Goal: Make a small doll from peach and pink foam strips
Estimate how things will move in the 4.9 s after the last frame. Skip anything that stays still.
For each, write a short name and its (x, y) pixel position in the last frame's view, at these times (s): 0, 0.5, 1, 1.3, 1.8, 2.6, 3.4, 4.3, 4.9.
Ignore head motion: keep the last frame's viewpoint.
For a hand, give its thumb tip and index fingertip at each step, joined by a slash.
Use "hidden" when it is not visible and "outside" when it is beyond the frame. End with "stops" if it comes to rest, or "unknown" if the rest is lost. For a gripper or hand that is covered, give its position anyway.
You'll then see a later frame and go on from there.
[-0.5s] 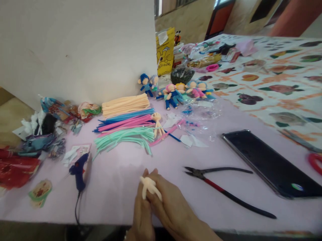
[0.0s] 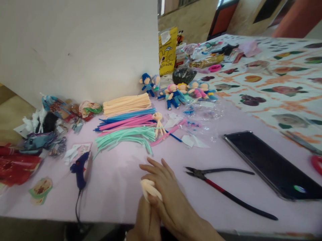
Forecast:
bundle of peach strips twisted together: (148, 187) (149, 181) (149, 180) (148, 182) (134, 169) (136, 169) (152, 182) (156, 189) (149, 179)
left hand: (153, 199)/(154, 186) (152, 191)/(153, 181) (151, 187)/(164, 200) (159, 187)/(166, 204) (141, 163)/(141, 166) (143, 166)/(143, 163) (162, 190)/(172, 185) (162, 196)/(168, 192) (148, 176)/(156, 171)
right hand: (146, 193)/(140, 183) (149, 191)/(141, 170) (154, 181)/(144, 187) (151, 174)/(148, 185) (154, 190)/(149, 191) (155, 187)/(152, 196) (149, 183)/(142, 173) (152, 195)/(151, 207) (146, 188)/(139, 184)

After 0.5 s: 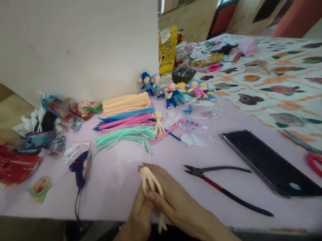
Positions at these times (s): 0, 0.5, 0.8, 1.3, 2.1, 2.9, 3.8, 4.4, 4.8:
bundle of peach strips twisted together: (148, 179) (148, 178) (148, 180) (133, 168) (135, 167) (152, 180) (156, 187) (148, 177) (148, 172)
left hand: (151, 189)/(152, 179) (150, 185)/(163, 198) (158, 185)/(165, 202) (141, 162)/(141, 164) (142, 164)/(143, 162) (161, 188)/(171, 183) (161, 194)/(168, 190) (148, 174)/(156, 169) (149, 174)/(160, 171)
right hand: (148, 189)/(140, 168) (153, 179)/(143, 185) (151, 172)/(148, 183) (154, 188)/(149, 189) (154, 185)/(152, 194) (149, 181)/(141, 171) (151, 193)/(150, 204) (146, 186)/(138, 182) (148, 176)/(153, 194)

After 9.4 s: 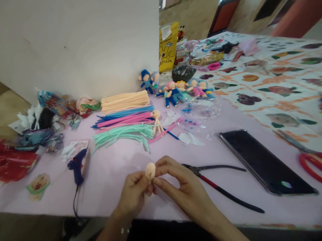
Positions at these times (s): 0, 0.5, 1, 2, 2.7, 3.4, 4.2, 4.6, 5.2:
bundle of peach strips twisted together: (150, 173) (153, 172) (142, 172) (151, 172) (152, 174) (140, 176) (147, 169) (147, 166) (151, 166)
left hand: (149, 172)/(150, 187) (149, 171)/(148, 187) (143, 170)/(144, 183) (144, 169)/(146, 185) (148, 170)/(150, 182) (147, 176)/(149, 178) (142, 168)/(146, 185) (145, 169)/(147, 186) (149, 169)/(153, 179)
right hand: (152, 176)/(154, 185) (150, 171)/(153, 183) (148, 169)/(148, 175) (148, 175)/(150, 180) (147, 176)/(149, 180) (141, 175)/(143, 178) (142, 175)/(146, 180) (142, 174)/(147, 177) (146, 170)/(147, 174)

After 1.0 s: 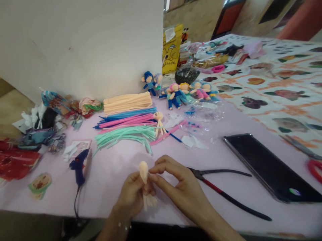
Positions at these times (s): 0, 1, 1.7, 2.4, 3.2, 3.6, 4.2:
bundle of peach strips twisted together: (144, 174) (154, 174) (155, 177) (143, 178) (149, 171) (150, 169) (154, 169)
left hand: (146, 172)/(147, 186) (147, 172)/(149, 188) (151, 173)/(152, 185) (150, 178)/(151, 180) (145, 170)/(149, 188) (148, 171)/(150, 189) (152, 172)/(155, 181)
right hand: (151, 172)/(151, 178) (151, 178)/(153, 183) (150, 179)/(152, 183) (144, 178)/(146, 181) (145, 178)/(149, 183) (145, 177)/(150, 179) (149, 173)/(150, 177)

